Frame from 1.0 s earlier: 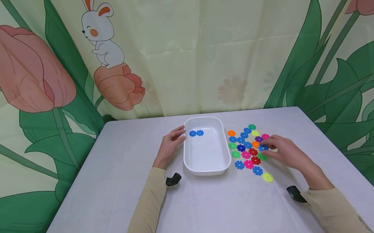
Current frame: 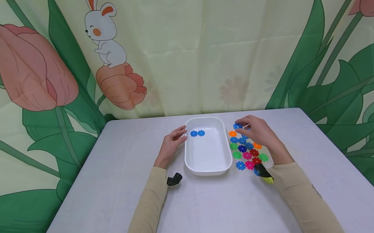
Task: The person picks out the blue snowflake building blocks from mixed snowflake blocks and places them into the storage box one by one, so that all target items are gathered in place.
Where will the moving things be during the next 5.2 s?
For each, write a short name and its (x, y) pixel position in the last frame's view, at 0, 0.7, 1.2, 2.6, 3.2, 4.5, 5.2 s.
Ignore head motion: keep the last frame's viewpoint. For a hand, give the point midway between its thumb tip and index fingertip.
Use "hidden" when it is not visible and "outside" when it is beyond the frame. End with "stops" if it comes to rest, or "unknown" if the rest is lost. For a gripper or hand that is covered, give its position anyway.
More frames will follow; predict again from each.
blue snowflake block: (238, 126) (223, 120) (214, 118) (208, 124) (208, 126) (209, 132) (208, 132)
right hand: (239, 128) (223, 121) (215, 119) (209, 125) (209, 127) (212, 132) (212, 133)

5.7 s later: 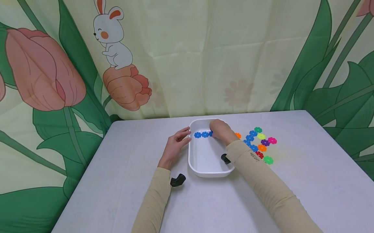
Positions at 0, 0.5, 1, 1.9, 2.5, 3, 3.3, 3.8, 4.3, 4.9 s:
right hand: (216, 134) (213, 129) (225, 121) (258, 141) (256, 148) stops

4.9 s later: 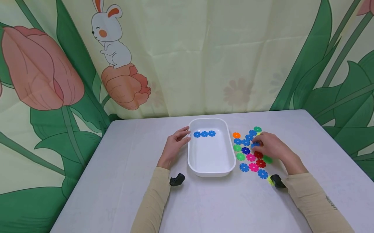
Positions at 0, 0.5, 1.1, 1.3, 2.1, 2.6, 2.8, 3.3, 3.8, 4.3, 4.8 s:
blue snowflake block: (255, 144) (248, 132) (229, 125) (224, 123) (204, 127) (199, 135) (198, 137) (198, 140) stops
right hand: (255, 148) (247, 135) (230, 127) (225, 126) (205, 129) (201, 136) (200, 138) (199, 141) stops

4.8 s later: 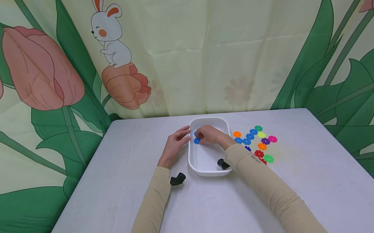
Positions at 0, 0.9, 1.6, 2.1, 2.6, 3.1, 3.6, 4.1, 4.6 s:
right hand: (200, 141) (201, 135) (217, 122) (240, 133) (256, 158) (262, 171) (261, 176) (262, 179) (262, 179)

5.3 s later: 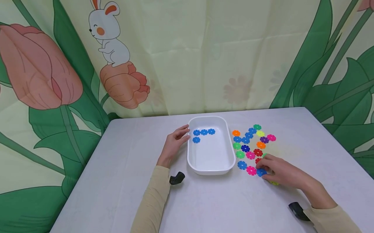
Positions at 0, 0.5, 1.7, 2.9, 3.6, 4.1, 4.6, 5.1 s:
blue snowflake block: (261, 172) (261, 172) (261, 171) (260, 168) (252, 143) (235, 125) (217, 120) (211, 120)
right hand: (261, 178) (260, 178) (261, 175) (259, 173) (253, 148) (236, 126) (219, 123) (212, 121)

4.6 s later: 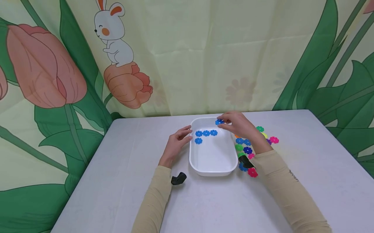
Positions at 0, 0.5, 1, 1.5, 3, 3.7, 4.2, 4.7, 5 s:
blue snowflake block: (220, 122) (213, 121) (208, 126) (207, 133) (207, 140) stops
right hand: (221, 124) (214, 122) (209, 127) (207, 135) (208, 141) (208, 141) (208, 141) (207, 139) (206, 134)

